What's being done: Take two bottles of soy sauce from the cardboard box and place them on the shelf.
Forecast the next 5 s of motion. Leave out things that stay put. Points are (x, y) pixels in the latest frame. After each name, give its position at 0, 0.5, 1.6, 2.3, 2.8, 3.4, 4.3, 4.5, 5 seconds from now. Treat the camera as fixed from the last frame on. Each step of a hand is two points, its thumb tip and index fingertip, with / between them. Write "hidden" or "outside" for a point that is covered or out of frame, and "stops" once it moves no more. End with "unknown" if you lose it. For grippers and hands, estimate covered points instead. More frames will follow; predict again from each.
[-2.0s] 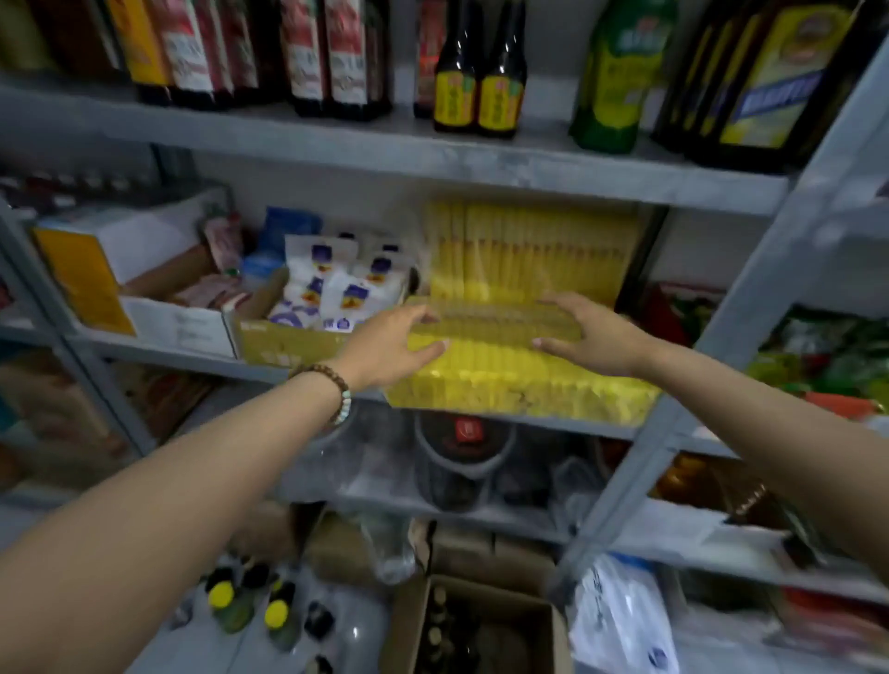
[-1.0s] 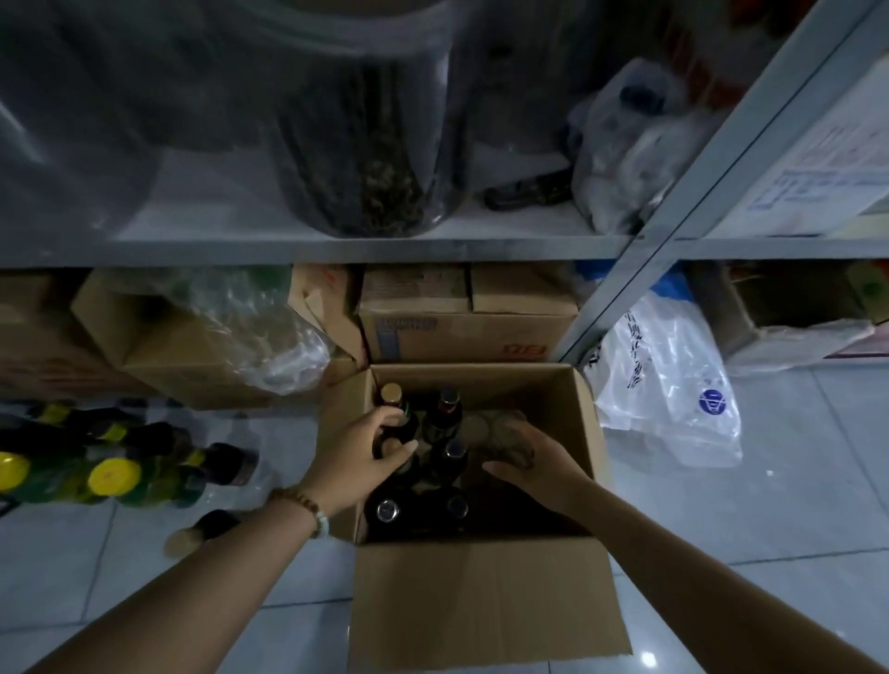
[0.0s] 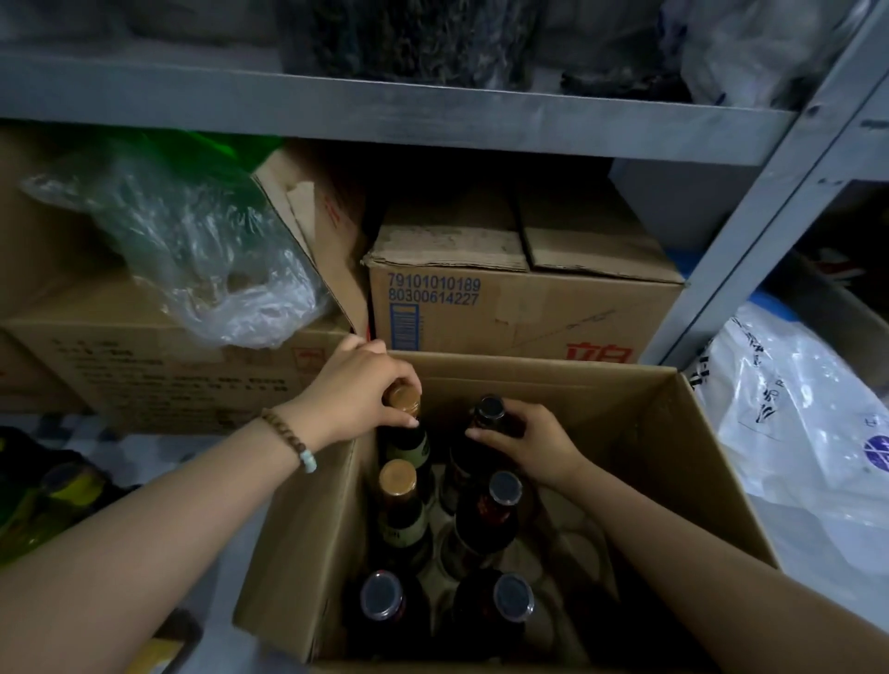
green-label soy sauce bottle with gold cap: (406, 447) (413, 366) hidden hidden hidden hidden hidden hidden hidden
red-and-white-label soy sauce bottle: (475, 452) (550, 375) hidden hidden hidden hidden hidden hidden hidden
left hand: (426, 417)/(426, 387) (449, 291)/(445, 267) unknown
right hand: (469, 431)/(466, 412) (537, 345)/(536, 331) unknown

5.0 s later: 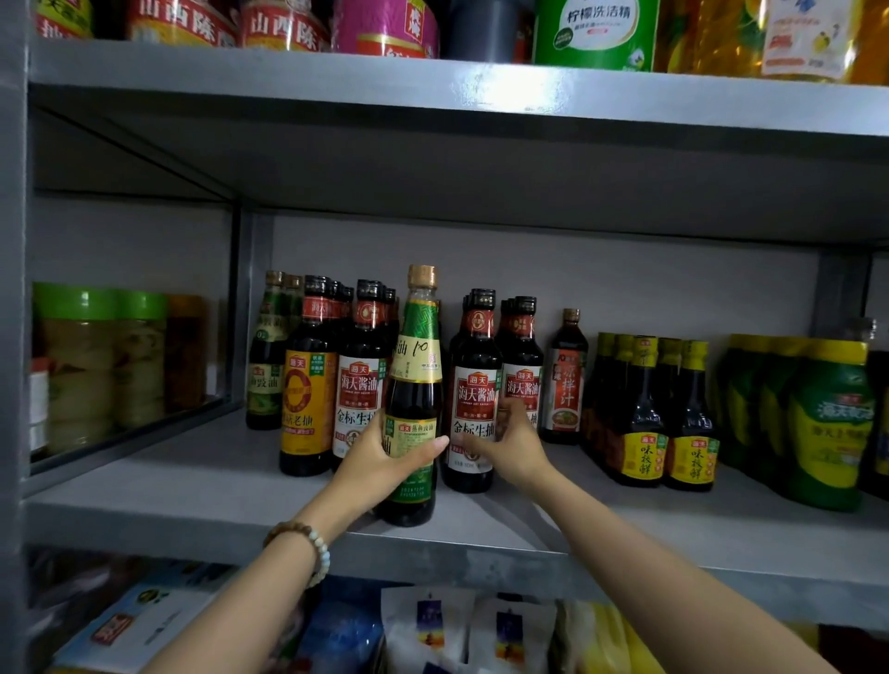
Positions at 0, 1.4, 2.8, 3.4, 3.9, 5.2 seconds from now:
green-label soy sauce bottle with gold cap: (411, 400) (203, 383) (254, 362) (263, 361) (262, 360) (273, 389)
left hand: (449, 443)/(421, 404) (219, 427)/(196, 386) (249, 413)/(230, 369) (256, 407)/(236, 364) (255, 406)/(239, 363) outside/(671, 597)
right hand: (454, 436)/(490, 404) (155, 399)/(204, 373) (262, 373)/(260, 330) (263, 377)/(261, 336) (261, 379)/(261, 338) (785, 648)/(752, 532)

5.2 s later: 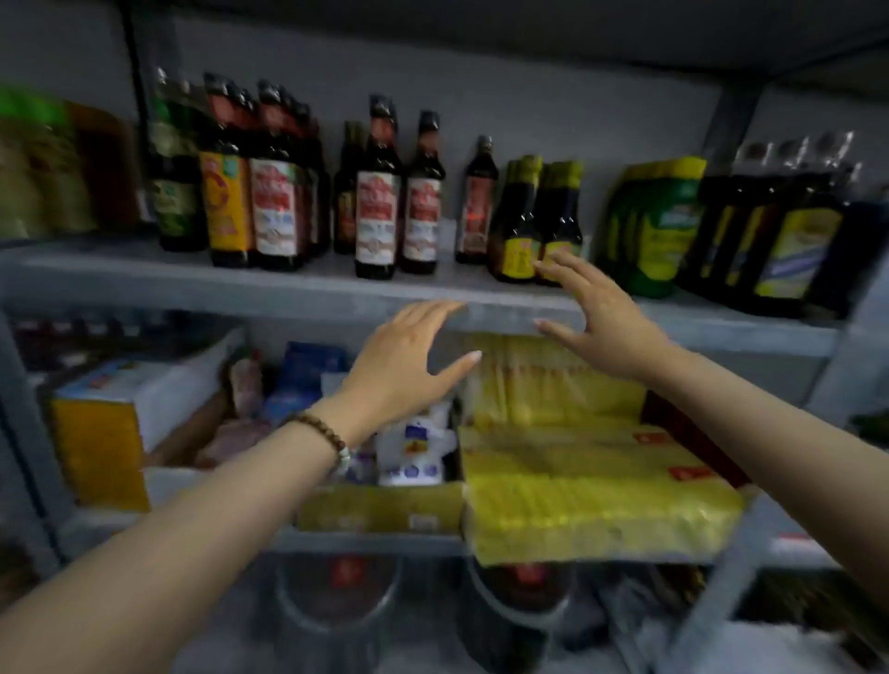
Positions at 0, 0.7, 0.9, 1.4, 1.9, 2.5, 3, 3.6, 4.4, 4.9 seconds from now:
green-label soy sauce bottle with gold cap: hidden outside outside outside outside outside outside (618, 536) (390, 118) (301, 131)
red-and-white-label soy sauce bottle: hidden outside outside outside outside outside outside (753, 538) (535, 149) (426, 168)
left hand: (481, 349)/(465, 294) outside/(587, 663) outside outside outside outside outside (615, 407)/(572, 435) outside outside
right hand: (530, 321)/(532, 261) outside/(676, 667) outside outside outside outside outside (769, 413)/(742, 395) outside (446, 9)/(429, 30)

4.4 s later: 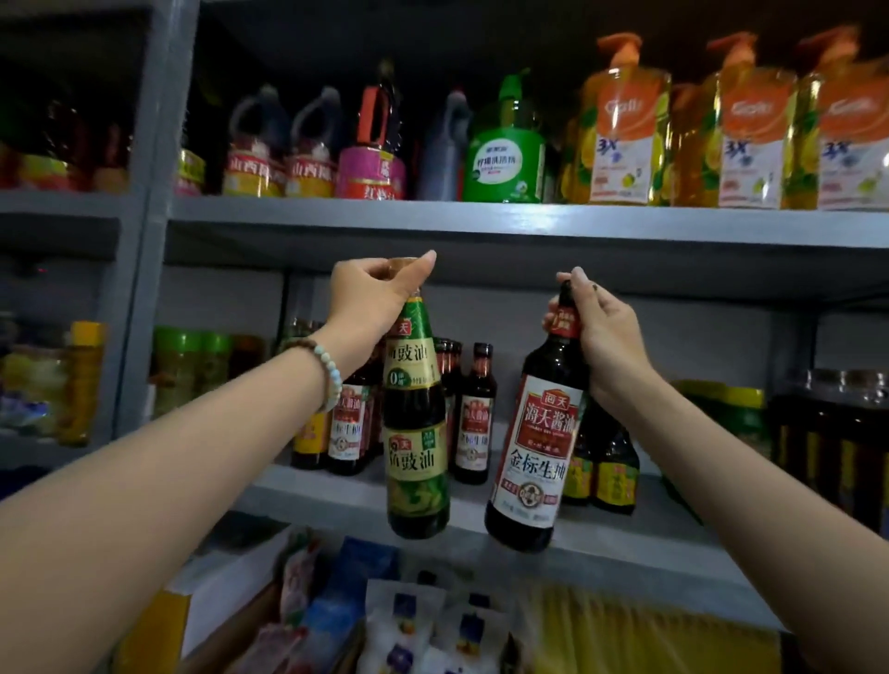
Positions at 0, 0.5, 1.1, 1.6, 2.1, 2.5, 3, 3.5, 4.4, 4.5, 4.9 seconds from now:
green-label soy sauce bottle with gold cap: (414, 410) (365, 392) (364, 411) (370, 414) (369, 415) (369, 412) (371, 410) (372, 412) (236, 370) (226, 374) (222, 385)
red-and-white-label soy sauce bottle: (542, 424) (468, 415) (452, 431) (449, 434) (453, 435) (479, 428) (479, 424) (470, 422) stops
left hand: (437, 252)/(422, 280) (391, 282)/(382, 302) (396, 316)/(385, 330) (405, 336)/(394, 337) (394, 412)/(373, 400) (394, 413)/(377, 402) (394, 413)/(376, 403) (399, 432)/(370, 410) (258, 402)/(246, 383) (251, 406)/(240, 390) (246, 413)/(236, 396)
right hand: (573, 270)/(551, 283) (483, 303)/(473, 312) (458, 332)/(452, 331) (446, 335)/(444, 337) (424, 451)/(460, 417) (457, 443)/(485, 416) (456, 436)/(487, 414) (440, 416)/(477, 379) (240, 371)/(255, 356) (234, 375)/(247, 360) (232, 383)/(248, 371)

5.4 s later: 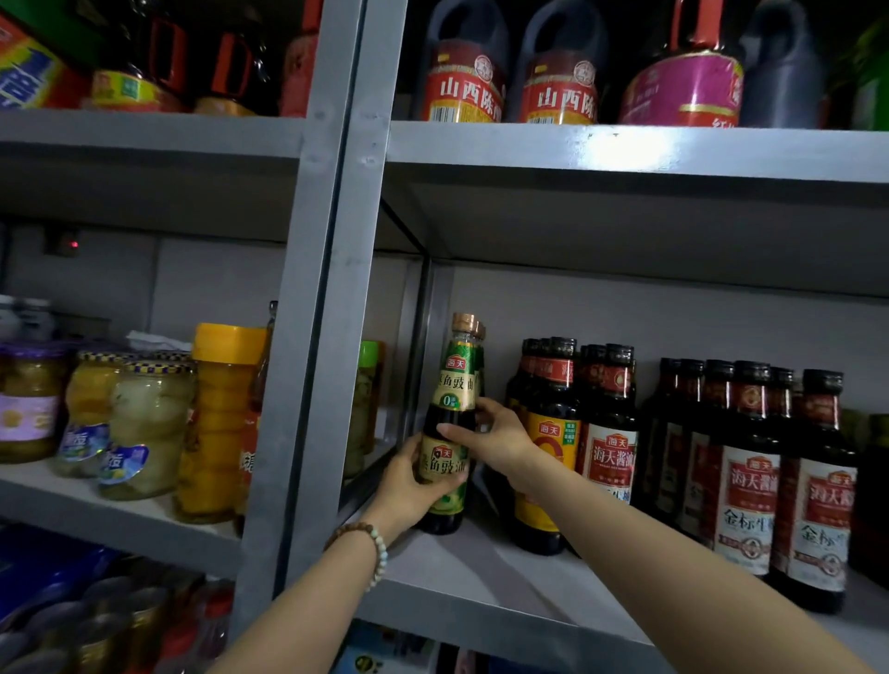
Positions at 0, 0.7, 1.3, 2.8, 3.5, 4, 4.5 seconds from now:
left hand: (468, 473)/(444, 438) (466, 468)/(441, 429) (453, 459)/(417, 426) unknown

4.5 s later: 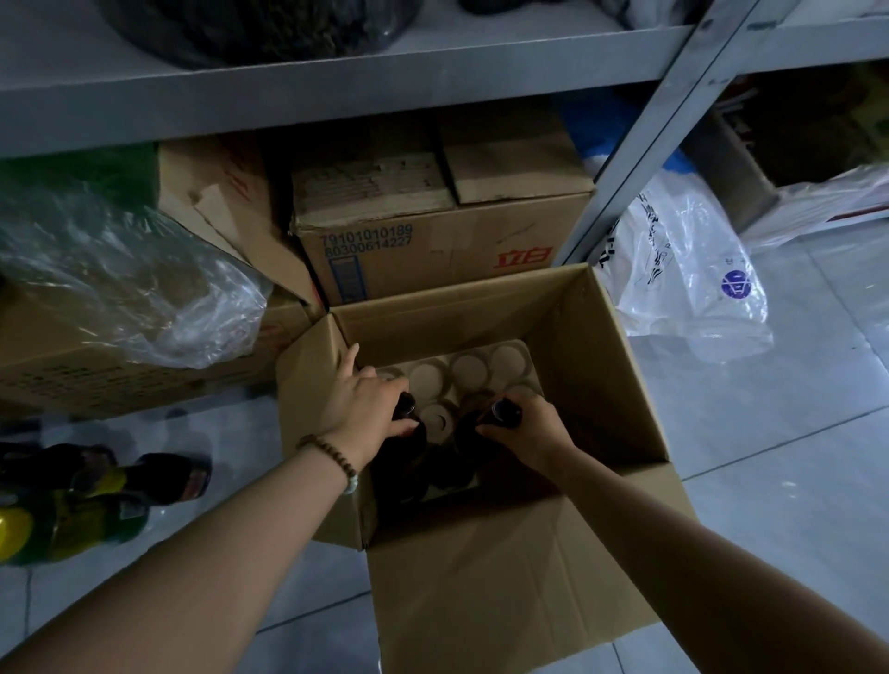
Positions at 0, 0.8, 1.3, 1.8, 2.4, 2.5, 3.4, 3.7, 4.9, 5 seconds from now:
yellow-label dark soy sauce bottle: (401, 434) (535, 216) hidden hidden hidden hidden hidden hidden hidden hidden
red-and-white-label soy sauce bottle: (486, 424) (795, 267) hidden hidden hidden hidden hidden hidden hidden hidden
left hand: (421, 413)/(405, 388) (575, 190)/(528, 166) unknown
right hand: (479, 426)/(486, 404) (811, 223)/(852, 146) unknown

